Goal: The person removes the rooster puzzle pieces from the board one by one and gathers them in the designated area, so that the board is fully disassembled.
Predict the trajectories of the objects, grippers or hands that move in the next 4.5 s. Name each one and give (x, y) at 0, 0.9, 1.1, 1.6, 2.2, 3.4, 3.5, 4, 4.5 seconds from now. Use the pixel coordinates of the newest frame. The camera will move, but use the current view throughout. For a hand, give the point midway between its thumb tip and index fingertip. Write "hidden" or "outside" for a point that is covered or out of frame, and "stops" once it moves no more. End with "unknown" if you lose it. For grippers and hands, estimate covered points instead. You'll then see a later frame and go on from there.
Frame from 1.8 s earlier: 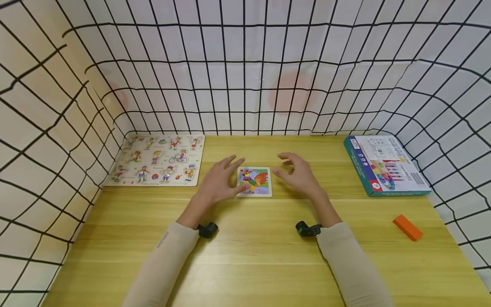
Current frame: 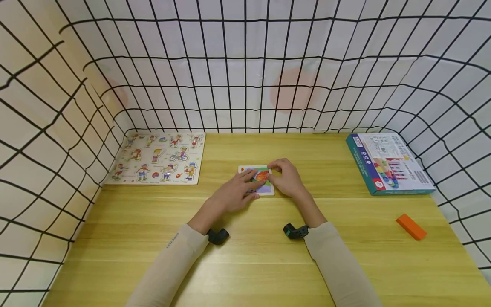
green and orange jigsaw piece: (265, 172) (265, 172) (265, 172) (265, 172) (264, 172) (263, 169) (264, 168) (284, 165) (309, 166)
right hand: (271, 171) (273, 169) (273, 169) (272, 169) (273, 168) (268, 167) (270, 167) (289, 163) (314, 162)

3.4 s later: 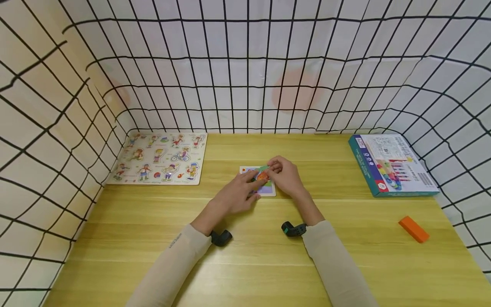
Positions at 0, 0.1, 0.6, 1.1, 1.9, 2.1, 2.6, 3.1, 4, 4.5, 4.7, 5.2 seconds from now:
green and orange jigsaw piece: (265, 170) (265, 169) (285, 166) (311, 166) (322, 167) stops
right hand: (270, 168) (271, 167) (291, 164) (316, 163) (328, 166) (328, 167) (328, 162) (306, 160) (274, 164) (269, 166) (268, 167) (267, 169)

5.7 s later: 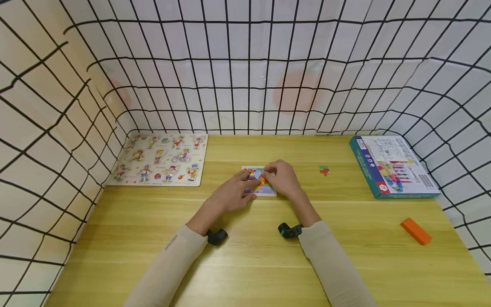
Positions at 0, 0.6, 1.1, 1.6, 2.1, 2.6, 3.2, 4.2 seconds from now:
light blue jigsaw piece: (259, 172) (258, 171) (259, 172) (259, 171) (275, 169) (297, 164) (309, 168) (310, 169)
right hand: (266, 172) (266, 172) (266, 172) (264, 170) (282, 167) (305, 161) (317, 164) (322, 160)

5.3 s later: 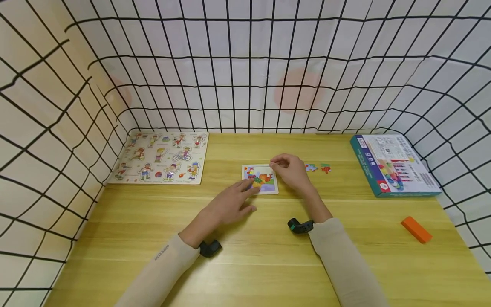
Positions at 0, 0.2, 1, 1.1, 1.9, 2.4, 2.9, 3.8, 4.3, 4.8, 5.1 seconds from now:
purple rooster-head jigsaw piece: (250, 171) (250, 171) (250, 171) (250, 171) (250, 171) (249, 171) (251, 169) (283, 166) (297, 163) (295, 166) (296, 167)
right hand: (274, 163) (270, 164) (259, 170) (259, 171) (257, 172) (254, 172) (257, 168) (288, 163) (301, 159) (302, 163) (302, 164)

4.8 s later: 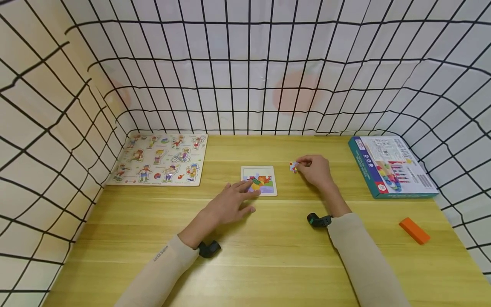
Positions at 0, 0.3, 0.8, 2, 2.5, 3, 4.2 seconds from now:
right hand: (300, 164) (300, 165) (299, 164) (273, 173) (272, 175) stops

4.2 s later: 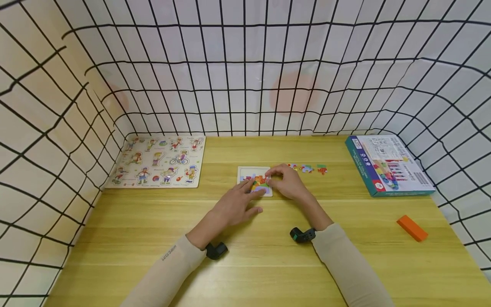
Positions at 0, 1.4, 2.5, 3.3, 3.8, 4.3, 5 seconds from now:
orange jigsaw piece with lime edge: (262, 179) (287, 174) (324, 180) stops
right hand: (269, 178) (292, 172) (331, 178) (329, 180) (325, 176) (296, 171) (270, 173)

